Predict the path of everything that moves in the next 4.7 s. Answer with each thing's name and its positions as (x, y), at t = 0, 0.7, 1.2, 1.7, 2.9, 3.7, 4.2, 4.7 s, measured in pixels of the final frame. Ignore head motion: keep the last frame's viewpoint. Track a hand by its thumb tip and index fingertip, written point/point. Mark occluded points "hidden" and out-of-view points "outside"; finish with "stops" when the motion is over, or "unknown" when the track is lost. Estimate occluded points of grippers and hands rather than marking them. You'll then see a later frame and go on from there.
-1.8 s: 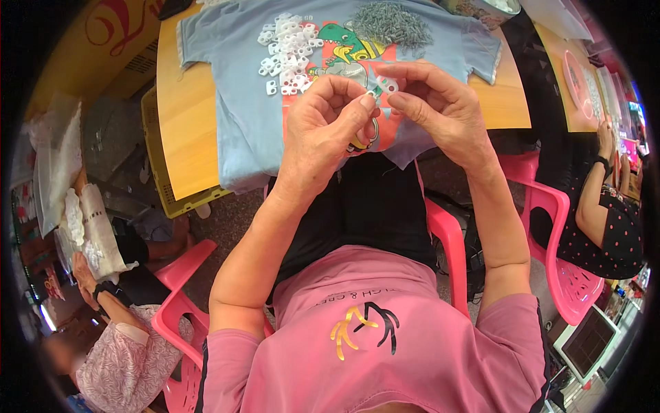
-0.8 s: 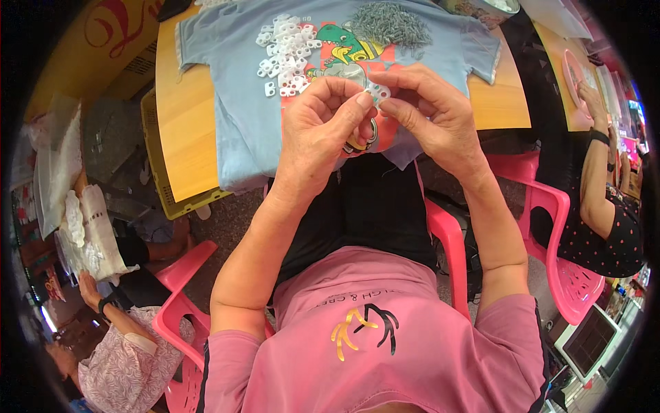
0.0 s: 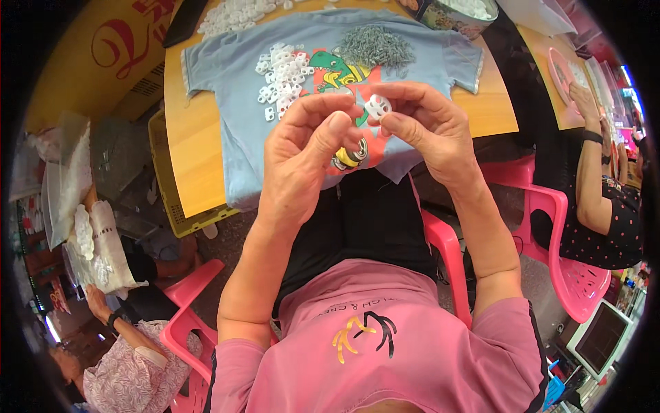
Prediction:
small white plastic shell with holes: (372, 108) (336, 144) (125, 163) hidden hidden hidden hidden hidden
small white plastic cover: (379, 105) (345, 147) hidden hidden hidden hidden hidden hidden
small white plastic shell with holes: hidden hidden hidden hidden (340, 131) (352, 121) (350, 123) hidden
left hand: (343, 117)/(350, 103) (351, 165)/(369, 142) (128, 162)/(136, 150) (159, 174)/(152, 172) (338, 143)/(342, 127) (342, 122)/(345, 118) (343, 126)/(346, 120) unknown
right hand: (386, 120)/(377, 84) (356, 165)/(351, 69) (371, 130)/(359, 80) (353, 97)/(341, 75) (352, 139)/(351, 136) (416, 78)/(416, 71) (424, 75)/(424, 70) (416, 77)/(418, 71)

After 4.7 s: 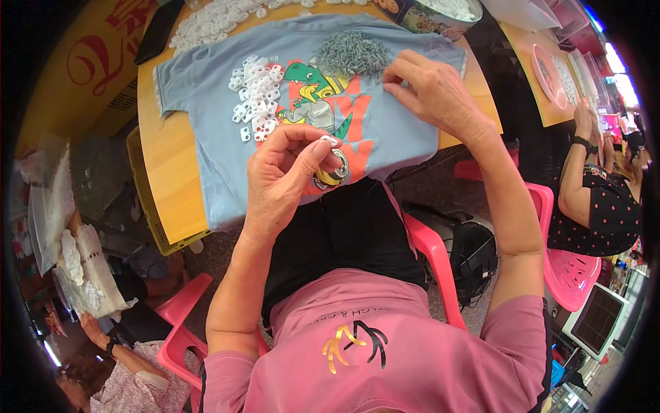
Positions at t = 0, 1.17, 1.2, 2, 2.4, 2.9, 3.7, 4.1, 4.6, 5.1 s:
small white plastic shell with holes: hidden (328, 134) (328, 134) (324, 131) (322, 128) (324, 129) (316, 125) (321, 126) (322, 129) (315, 125)
right hand: (396, 84)/(398, 77) (399, 86)/(401, 81) (399, 86)/(401, 81) (393, 85)/(387, 74) (342, 113)/(333, 108) (338, 115)/(334, 120) (325, 119)/(324, 118) (344, 113)/(340, 109) (335, 124)/(337, 118) (327, 125)/(332, 120)

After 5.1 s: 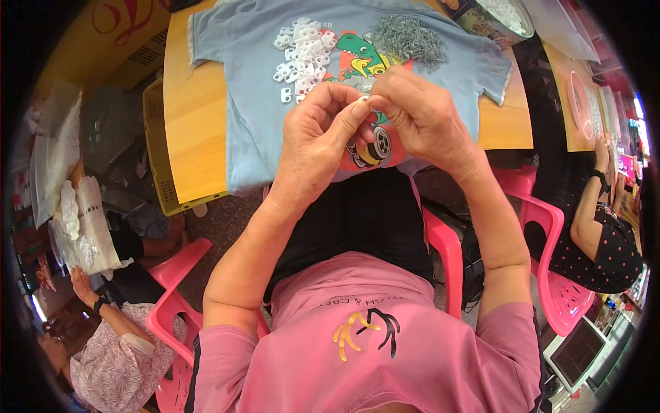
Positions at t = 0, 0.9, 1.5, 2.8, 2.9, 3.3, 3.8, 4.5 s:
small white plastic shell with holes: (365, 99) (375, 109) (376, 114) (358, 96) (357, 94) (354, 93) (362, 100) (367, 97)
small white plastic cover: hidden hidden hidden (383, 71) (383, 80) (381, 87) stops
left hand: (367, 105)/(366, 105) (373, 112)/(371, 117) (370, 118)/(372, 117) (355, 100)/(356, 99) (355, 99)/(356, 97) (351, 98)/(354, 93) (358, 104)/(360, 99) (363, 101)/(363, 101)
right hand: (377, 102)/(382, 98) (382, 113)/(391, 113) outside (395, 68)/(375, 60) (394, 80)/(376, 70) (390, 94)/(390, 81) (392, 96)/(383, 76) (398, 86)/(385, 74)

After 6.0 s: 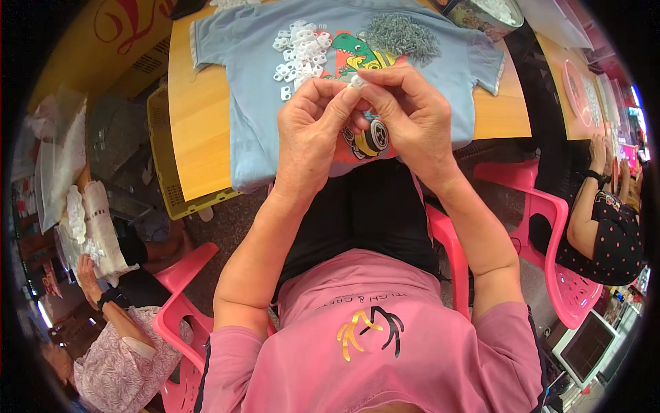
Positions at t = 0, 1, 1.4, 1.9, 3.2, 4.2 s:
small white plastic shell with holes: (355, 84) (362, 118) (320, 123) (129, 131) hidden hidden
small white plastic cover: (358, 81) (364, 115) (322, 121) (130, 130) hidden hidden
left hand: (353, 90)/(354, 92) (368, 131)/(401, 114) (329, 139)/(362, 130) (134, 130)/(122, 125) (289, 98)/(296, 84) (305, 95)/(310, 82)
right hand: (367, 91)/(364, 75) (380, 120)/(383, 50) (344, 129)/(352, 46) (423, 69)/(417, 58) (344, 85)/(349, 79) (339, 73)/(340, 78)

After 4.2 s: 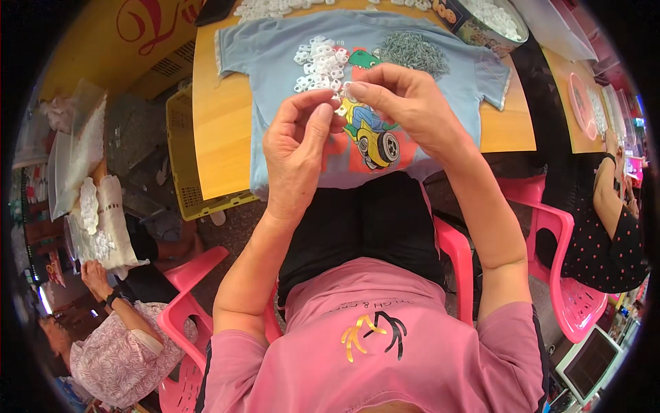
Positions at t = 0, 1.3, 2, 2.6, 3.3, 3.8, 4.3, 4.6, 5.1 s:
small white plastic shell with holes: (348, 91) (375, 91) (388, 113) (389, 115) (388, 115) (388, 115) (389, 115) stops
left hand: (324, 106)/(328, 95) (372, 109)/(374, 97) (385, 119)/(383, 112) (381, 119)/(380, 111) unknown
right hand: (355, 87)/(356, 92) (388, 98)/(380, 95) (452, 89)/(454, 84) (463, 92)/(454, 85) (453, 86)/(451, 79) (449, 82)/(451, 77) (463, 95)/(467, 90) (460, 101)/(460, 95) (440, 102)/(435, 91)

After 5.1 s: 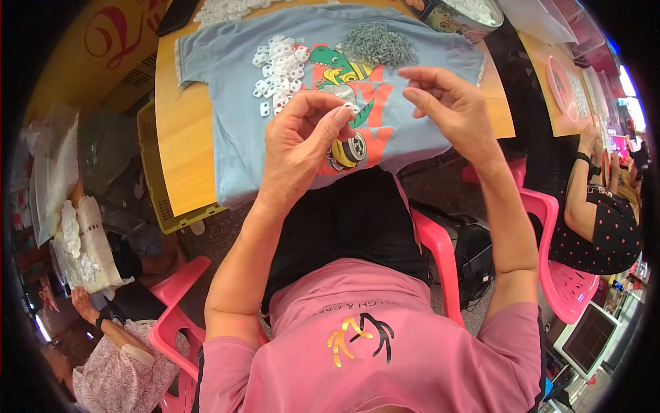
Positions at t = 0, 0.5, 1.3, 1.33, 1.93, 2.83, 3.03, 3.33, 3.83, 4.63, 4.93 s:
small white plastic shell with holes: (351, 107) (352, 106) (350, 105) (350, 105) (335, 97) (344, 96) (345, 96) (346, 108) (338, 106) (347, 108) (351, 108)
left hand: (345, 113)/(344, 105) (345, 111)/(345, 106) (342, 108)/(342, 105) (342, 108)/(342, 105) (336, 101)/(335, 99) (340, 104)/(342, 99) (341, 105)/(342, 104) (342, 113)/(341, 116) (337, 112)/(337, 112) (340, 112)/(342, 114) (343, 115)/(345, 112)
right hand: (409, 94)/(403, 82) (367, 94)/(360, 99) (359, 97)/(359, 98) (359, 97)/(358, 98) (342, 92)/(344, 93) (358, 102)/(359, 96) (364, 94)/(362, 84) (369, 111)/(361, 96) (353, 112)/(357, 105) (256, 19)/(263, 13) (250, 29)/(255, 22)

